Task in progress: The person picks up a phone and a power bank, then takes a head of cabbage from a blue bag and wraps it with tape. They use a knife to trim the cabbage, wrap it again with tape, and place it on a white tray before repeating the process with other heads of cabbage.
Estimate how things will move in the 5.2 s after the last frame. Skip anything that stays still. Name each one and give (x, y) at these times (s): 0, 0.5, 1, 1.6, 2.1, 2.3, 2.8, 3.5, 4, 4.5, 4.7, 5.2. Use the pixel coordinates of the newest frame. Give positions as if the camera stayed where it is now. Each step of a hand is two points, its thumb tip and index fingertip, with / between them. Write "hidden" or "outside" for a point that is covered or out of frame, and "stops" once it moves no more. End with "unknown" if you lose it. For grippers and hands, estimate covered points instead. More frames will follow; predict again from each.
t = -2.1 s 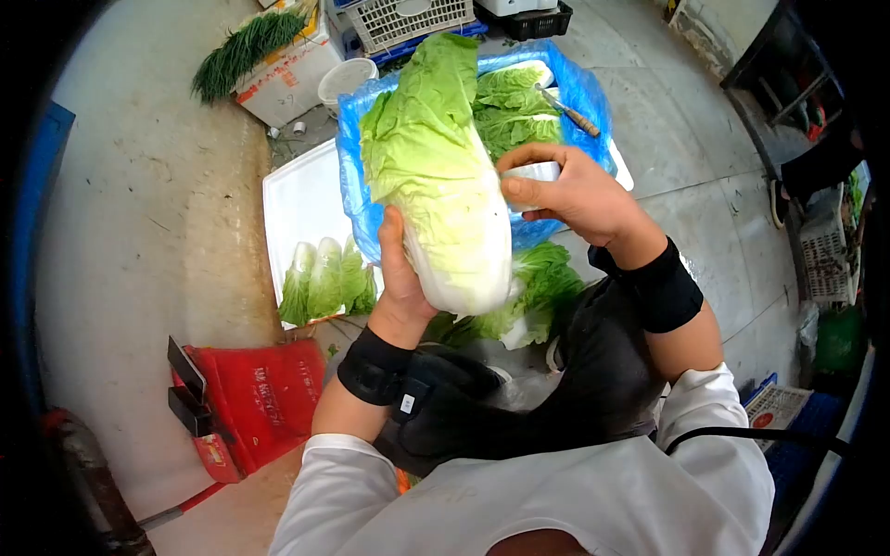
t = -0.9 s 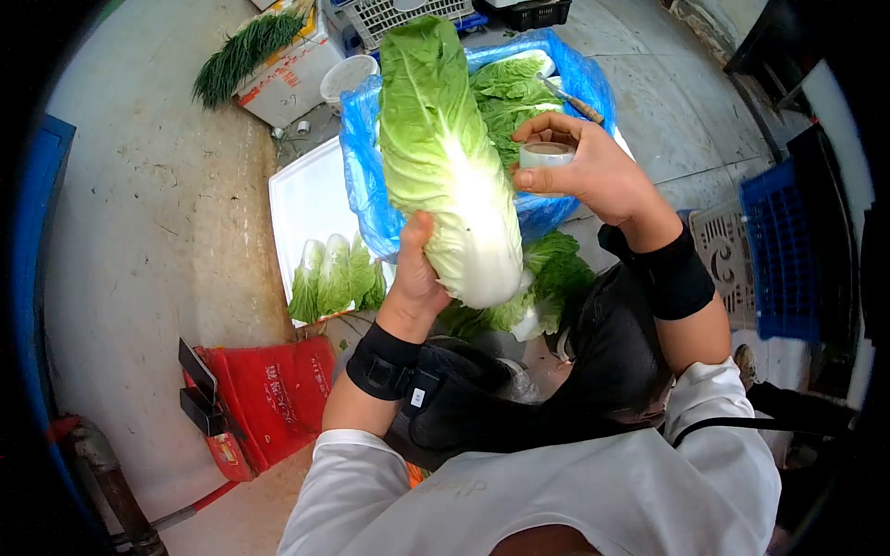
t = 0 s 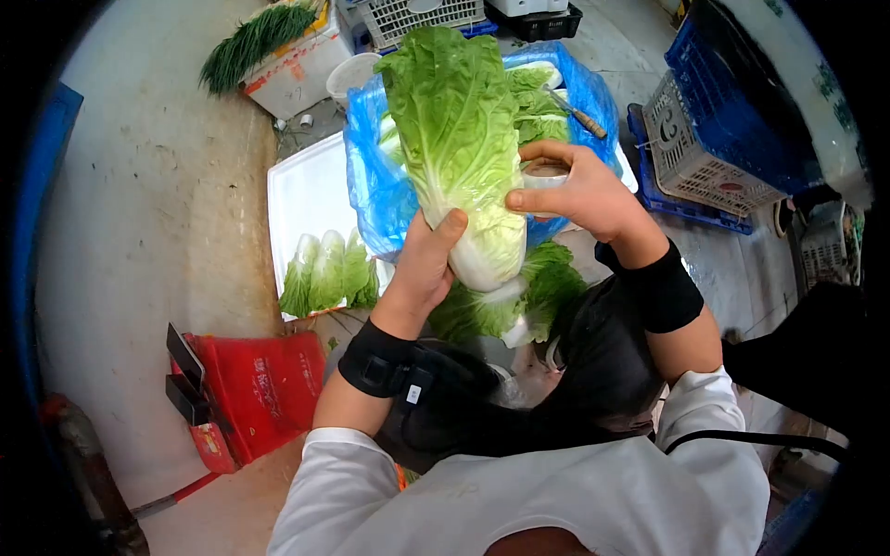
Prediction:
napa cabbage: (462, 160) (443, 186) (446, 207) (435, 227) (432, 280) (439, 303) (427, 312) (438, 327) (418, 392) (440, 485) (447, 483) (457, 480)
roll of clear tape: (544, 178) (543, 189) (539, 226) (526, 255) (544, 290) (530, 313) (504, 323) (535, 331) (513, 433) (538, 479) (546, 480) (542, 485)
left hand: (447, 198)/(472, 176) (409, 198)/(469, 173) (393, 239)/(457, 204) (453, 280)/(446, 238) (423, 324)/(437, 266) (399, 346)/(446, 288) (441, 349)/(450, 289) (426, 378)/(447, 298) (447, 437)/(407, 370) (424, 518)/(436, 451) (435, 517)/(437, 450) (421, 513)/(447, 449)
right hand: (512, 192)/(516, 153) (527, 199)/(522, 171) (499, 231)/(499, 194) (485, 293)/(500, 234) (506, 315)/(513, 259) (494, 332)/(493, 265) (480, 339)/(507, 262) (491, 359)/(505, 280) (472, 454)/(487, 392) (499, 498)/(502, 435) (508, 500)/(511, 436) (507, 503)/(494, 441)

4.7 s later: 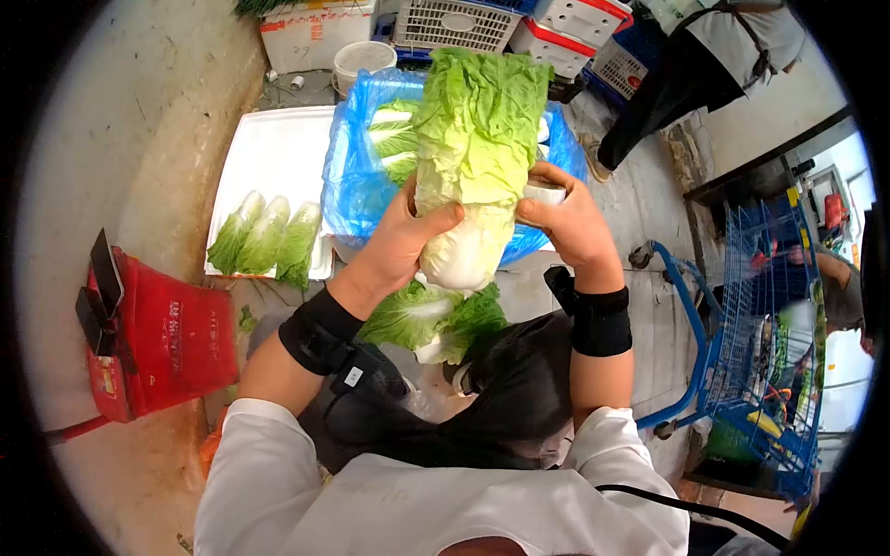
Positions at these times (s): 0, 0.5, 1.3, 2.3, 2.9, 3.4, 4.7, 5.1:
napa cabbage: (474, 170) (481, 171) (448, 148) (456, 146) (455, 158) (419, 148) (426, 177) (393, 167)
roll of clear tape: (544, 195) (541, 198) (517, 184) (528, 176) (530, 187) (530, 187) hidden hidden
left hand: (459, 200)/(459, 165) (446, 196)/(463, 174) (448, 176)/(439, 151) (458, 197)/(464, 169) (440, 199)/(466, 183) (375, 164)/(434, 150) (406, 189)/(432, 190) (388, 163)/(413, 168)
right hand: (518, 201)/(513, 167) (517, 207)/(501, 167) (494, 182)/(497, 158) (501, 189)/(507, 156) (515, 202)/(510, 169) (522, 185)/(525, 163) (500, 186)/(496, 163) (461, 153)/(454, 151)

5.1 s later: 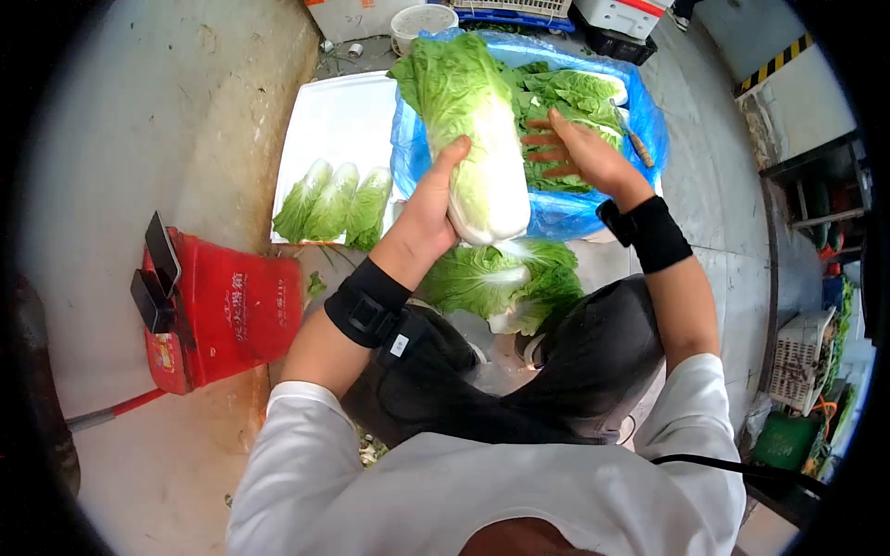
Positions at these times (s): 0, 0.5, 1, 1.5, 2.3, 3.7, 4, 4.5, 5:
napa cabbage: (470, 139) (449, 140) (506, 119) (533, 168) (542, 179) (547, 255) (549, 267) (548, 237) (534, 215)
wooden-handled knife: (633, 138) (633, 138) (633, 138) (640, 129) (648, 120) (596, 183) (650, 133) (594, 226) (585, 197)
left hand: (466, 136)/(493, 138) (427, 125)/(475, 122) (516, 200)/(505, 113) (540, 206)/(513, 121) (553, 215)/(527, 142) (527, 289)/(552, 196) (525, 316)/(568, 222) (538, 281)/(554, 181) (548, 253)/(529, 158)
right hand: (546, 121)/(536, 116) (493, 214)/(499, 121) (553, 133)/(554, 114) (605, 103)/(594, 110) (648, 120)/(651, 126) (631, 211)/(648, 197) (664, 169)/(668, 173) (636, 248)/(654, 236) (613, 227)/(641, 227)

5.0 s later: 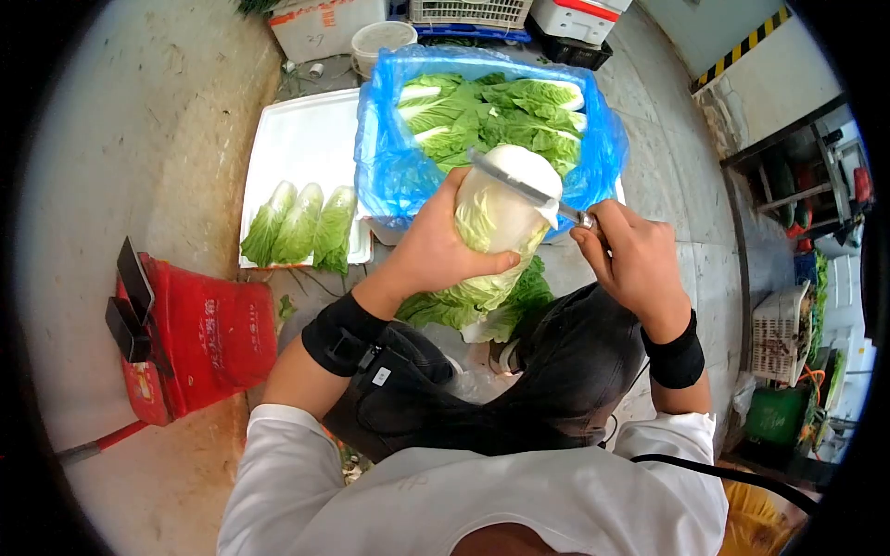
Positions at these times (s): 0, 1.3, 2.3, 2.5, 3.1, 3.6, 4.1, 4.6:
napa cabbage: (498, 222) (236, 178) (336, 153) (346, 138) (339, 150) stops
wooden-handled knife: (545, 202) (464, 179) (369, 133) (368, 126) (388, 122) (550, 169) (609, 172) (606, 178)
left hand: (513, 258)/(490, 168) (260, 161)/(210, 155) (346, 133)/(320, 128) (356, 126)/(331, 124) (329, 139)/(325, 149) (387, 97)/(391, 92) (524, 161)/(523, 144) (452, 131)/(426, 116)
right hand: (574, 227)/(602, 225) (487, 186)/(505, 184) (375, 147)/(378, 143) (371, 134)/(375, 134) (393, 131)/(396, 131) (564, 189)/(570, 174) (607, 181)/(617, 178) (562, 151)/(567, 138)

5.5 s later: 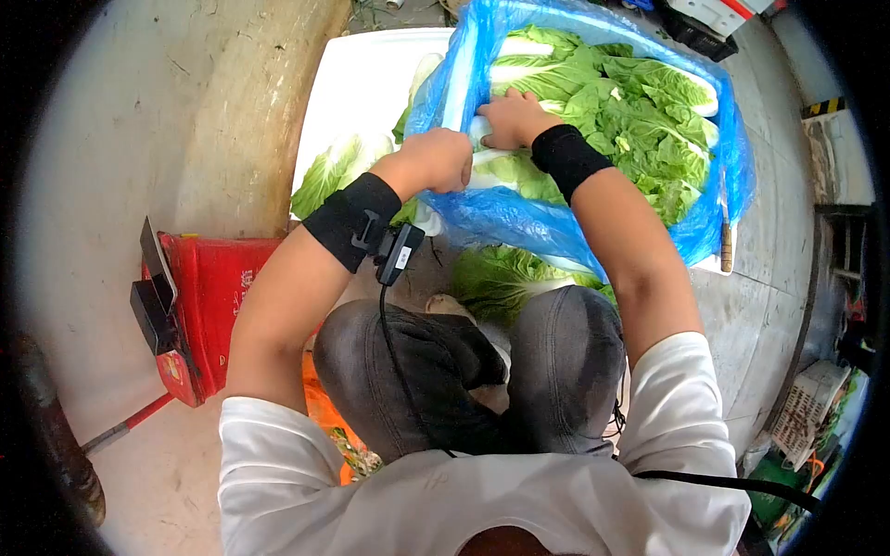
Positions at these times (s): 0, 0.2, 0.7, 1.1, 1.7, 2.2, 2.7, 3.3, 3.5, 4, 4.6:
napa cabbage: (517, 174) (517, 174) (518, 180) (523, 170) (576, 129) (625, 267) (599, 316) (599, 288) (561, 274) (517, 234) (620, 305)
outer cabbage leaves: hidden hidden hidden hidden hidden hidden hidden (663, 338) (676, 310) (706, 307) (565, 300)
left hand: (443, 179)/(450, 175) (448, 185)/(461, 176) (442, 197)/(464, 187) (444, 199)/(461, 187) (530, 171)/(513, 82) (689, 335)/(665, 82) (581, 195)/(625, 206) (633, 269)/(614, 175) (602, 313)/(620, 202) (569, 262)/(559, 168) (666, 284)/(640, 174)
right hand: (485, 136)/(486, 117) (487, 136)/(483, 116) (486, 191)/(471, 160) (513, 183)/(469, 137) (600, 142)/(550, 56) (685, 287)/(760, 30) (660, 264)/(647, 224) (675, 275)/(650, 218) (662, 293)/(657, 220) (676, 329)/(688, 260) (607, 345)/(662, 213)

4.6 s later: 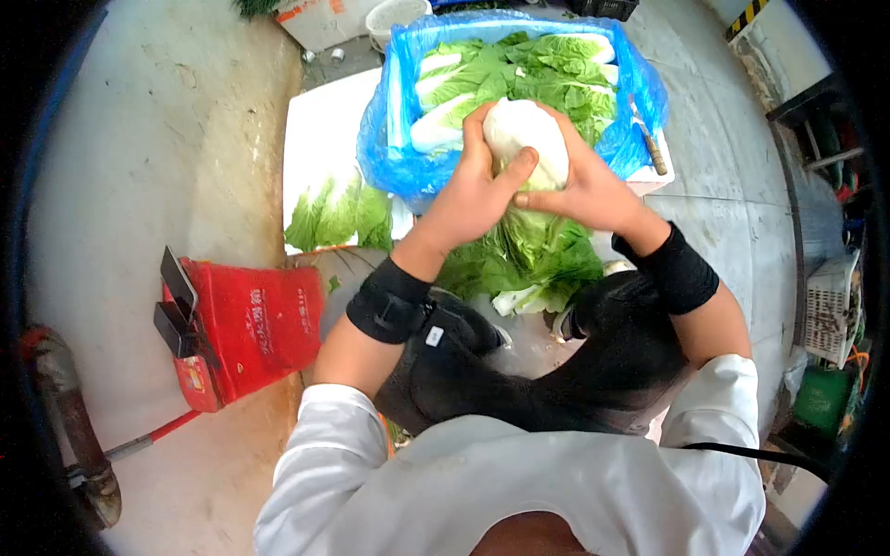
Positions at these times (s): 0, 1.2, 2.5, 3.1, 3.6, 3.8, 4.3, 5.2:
roll of clear tape: (494, 142) (494, 142) (494, 142) (494, 142) (494, 142) (493, 146) (468, 84) (603, 161)
napa cabbage: (526, 181) (541, 228) (560, 179) (447, 186) (358, 156) (367, 149) (413, 159) (519, 198)
left hand: (533, 136)/(496, 86) (502, 159)/(484, 133) (559, 189)/(514, 113) (422, 164)/(468, 144) (295, 156)/(369, 102) (315, 147)/(387, 99) (362, 152)/(433, 128) (479, 182)/(538, 143)
right hand: (515, 199)/(520, 102) (513, 151)/(504, 153) (585, 145)/(548, 106) (503, 91)/(493, 87) (477, 124)/(498, 127) (488, 152)/(513, 144) (512, 83)/(495, 73) (618, 159)/(588, 117)

